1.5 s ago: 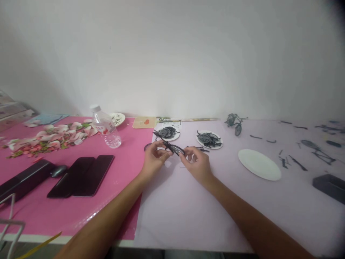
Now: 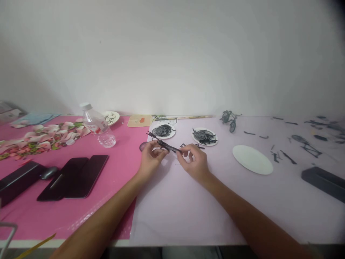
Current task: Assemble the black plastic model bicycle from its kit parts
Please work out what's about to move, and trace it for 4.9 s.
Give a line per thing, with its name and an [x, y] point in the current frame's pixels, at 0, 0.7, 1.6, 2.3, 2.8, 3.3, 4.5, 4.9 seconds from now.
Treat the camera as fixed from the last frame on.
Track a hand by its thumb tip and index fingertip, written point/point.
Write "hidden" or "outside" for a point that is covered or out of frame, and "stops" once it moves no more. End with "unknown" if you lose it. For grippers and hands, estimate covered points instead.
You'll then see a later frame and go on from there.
right hand: [179, 153]/[180, 153] [178, 153]/[180, 154] [177, 154]/[179, 156] [176, 157]/[176, 159] [175, 156]/[175, 157] [176, 157]/[176, 157] [174, 157]/[173, 155] [175, 158]/[174, 151]

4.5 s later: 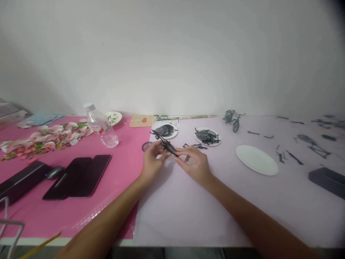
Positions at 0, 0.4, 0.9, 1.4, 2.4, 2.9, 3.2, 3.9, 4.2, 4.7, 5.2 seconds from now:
left hand: [172, 153]/[165, 142] [172, 152]/[165, 142] [171, 153]/[166, 140] [169, 147]/[168, 148] [169, 147]/[169, 147] [170, 148]/[169, 148] [169, 147]/[170, 146] [172, 148]/[168, 145] [174, 151]/[167, 141] [173, 153]/[170, 141] [171, 157]/[174, 143]
right hand: [176, 157]/[175, 155] [177, 158]/[176, 151] [176, 158]/[177, 147] [177, 156]/[174, 145] [176, 156]/[173, 145] [176, 156]/[174, 145] [176, 158]/[176, 143] [180, 154]/[181, 144] [179, 154]/[181, 151] [176, 157]/[181, 159] [178, 157]/[178, 158]

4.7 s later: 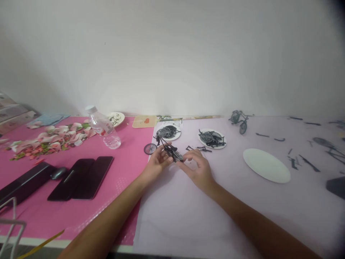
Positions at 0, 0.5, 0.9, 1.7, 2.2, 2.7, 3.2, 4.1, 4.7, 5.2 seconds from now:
left hand: [175, 158]/[172, 144] [173, 161]/[176, 146] [173, 162]/[177, 148] [174, 164]/[180, 153] stops

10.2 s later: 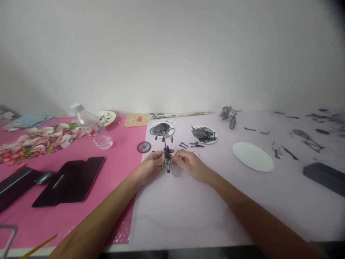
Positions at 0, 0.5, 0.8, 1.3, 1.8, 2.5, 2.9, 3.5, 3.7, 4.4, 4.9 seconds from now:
partly assembled black model bicycle: [167, 155] [166, 154] [166, 154] [166, 154] [166, 154] [164, 153] [164, 150] stops
left hand: [169, 158]/[173, 151] [169, 157]/[173, 150] [168, 157]/[173, 150] [168, 157]/[173, 150] [168, 157]/[172, 150] [167, 156]/[171, 149] [165, 152]/[168, 147] [165, 150]/[165, 147] stops
right hand: [173, 157]/[174, 165] [173, 157]/[175, 165] [173, 160]/[173, 161] [172, 159]/[172, 163] [174, 158]/[173, 162] [177, 157]/[176, 156] [186, 149]/[186, 151] [172, 159]/[172, 155] [173, 155]/[173, 152] [173, 156]/[173, 151] [171, 158]/[175, 147]

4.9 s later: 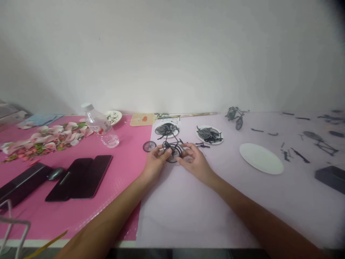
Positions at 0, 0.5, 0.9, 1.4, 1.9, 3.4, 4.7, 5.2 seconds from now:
right hand: [177, 158]/[181, 147] [179, 154]/[185, 145] [180, 153]/[187, 145] [181, 151]/[188, 144] [181, 152]/[186, 145] [179, 155]/[184, 147] [182, 152]/[185, 144] [182, 152]/[186, 145]

